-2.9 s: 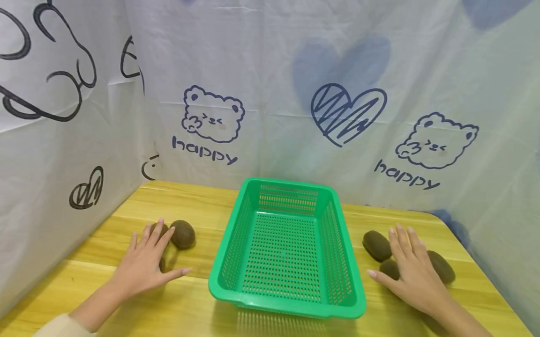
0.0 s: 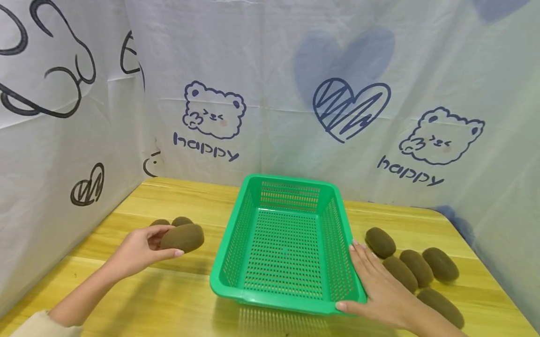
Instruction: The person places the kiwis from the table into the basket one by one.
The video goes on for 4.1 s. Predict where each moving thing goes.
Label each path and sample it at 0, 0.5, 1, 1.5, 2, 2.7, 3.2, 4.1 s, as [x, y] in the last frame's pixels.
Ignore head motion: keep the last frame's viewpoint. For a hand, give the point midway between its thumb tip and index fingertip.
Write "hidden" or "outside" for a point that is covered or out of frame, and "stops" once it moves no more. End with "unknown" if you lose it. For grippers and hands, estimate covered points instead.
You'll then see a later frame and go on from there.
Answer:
brown kiwi: [182, 239] [204, 239] [230, 244] [252, 250] [268, 260] [270, 281] [266, 283] [264, 284]
left hand: [182, 236] [203, 236] [229, 239] [251, 246] [264, 256] [261, 279] [261, 276] [241, 216]

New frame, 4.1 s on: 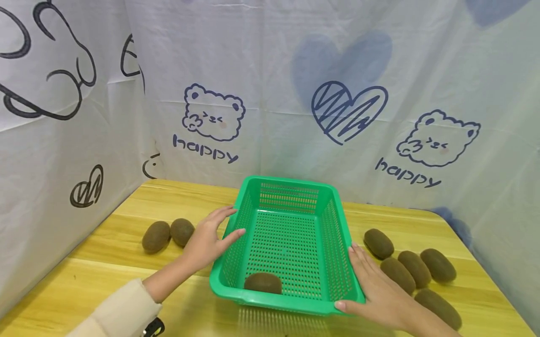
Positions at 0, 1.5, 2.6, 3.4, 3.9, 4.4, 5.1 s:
brown kiwi: [182, 232] [182, 232] [194, 226] [209, 209] [228, 212] [250, 224] [273, 246]
left hand: [240, 218] [192, 222] [198, 222] [213, 204] [230, 206] [253, 219] [276, 242]

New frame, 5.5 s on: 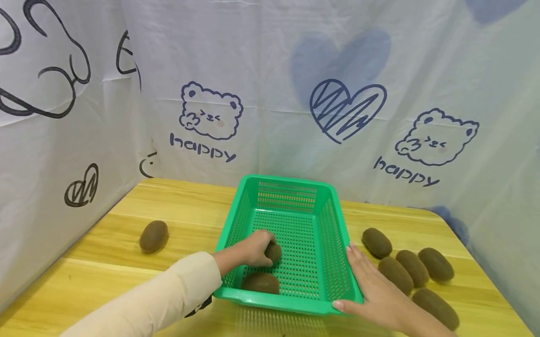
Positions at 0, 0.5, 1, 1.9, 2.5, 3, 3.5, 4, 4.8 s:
left hand: [271, 249] [267, 251] [269, 239] [231, 199] [205, 210] [188, 220] [169, 225] [159, 232] [159, 233]

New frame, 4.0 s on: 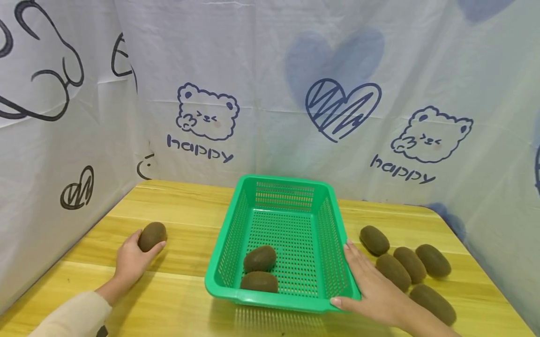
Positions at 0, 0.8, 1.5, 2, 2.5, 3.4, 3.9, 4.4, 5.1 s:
brown kiwi: [152, 237] [154, 237] [166, 230] [178, 222] [198, 220] [250, 234] [274, 249] [292, 260] [301, 276]
left hand: [157, 234] [157, 234] [168, 227] [180, 219] [198, 217] [249, 230] [273, 244] [291, 254] [301, 270]

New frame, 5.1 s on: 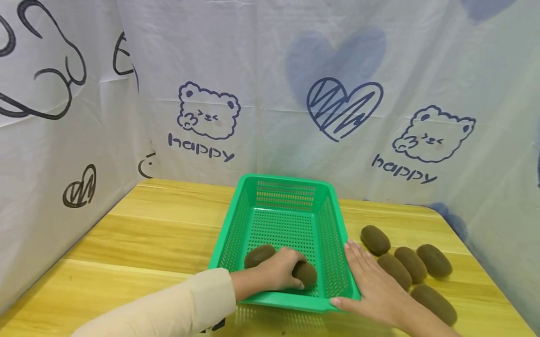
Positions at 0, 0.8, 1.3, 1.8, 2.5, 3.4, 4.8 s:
left hand: [302, 270] [297, 259] [275, 242] [252, 246] unknown
right hand: [333, 264] [334, 264] [333, 263] [333, 264] [333, 263] [362, 240] [379, 266]

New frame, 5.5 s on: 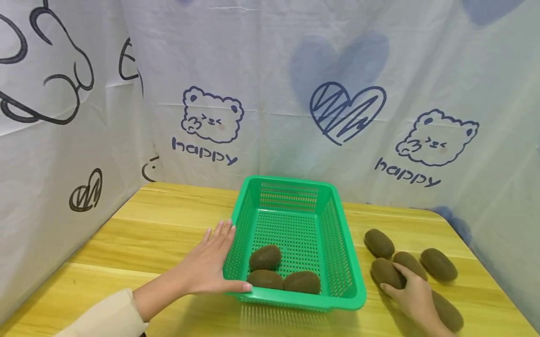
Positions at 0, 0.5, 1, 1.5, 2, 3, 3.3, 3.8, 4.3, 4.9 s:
brown kiwi: [388, 275] [385, 262] [376, 241] [357, 223] [324, 223] [300, 257] stops
right hand: [378, 268] [376, 255] [369, 236] [351, 219] [321, 218] [297, 251] [299, 250] [298, 240] [315, 229] [341, 224]

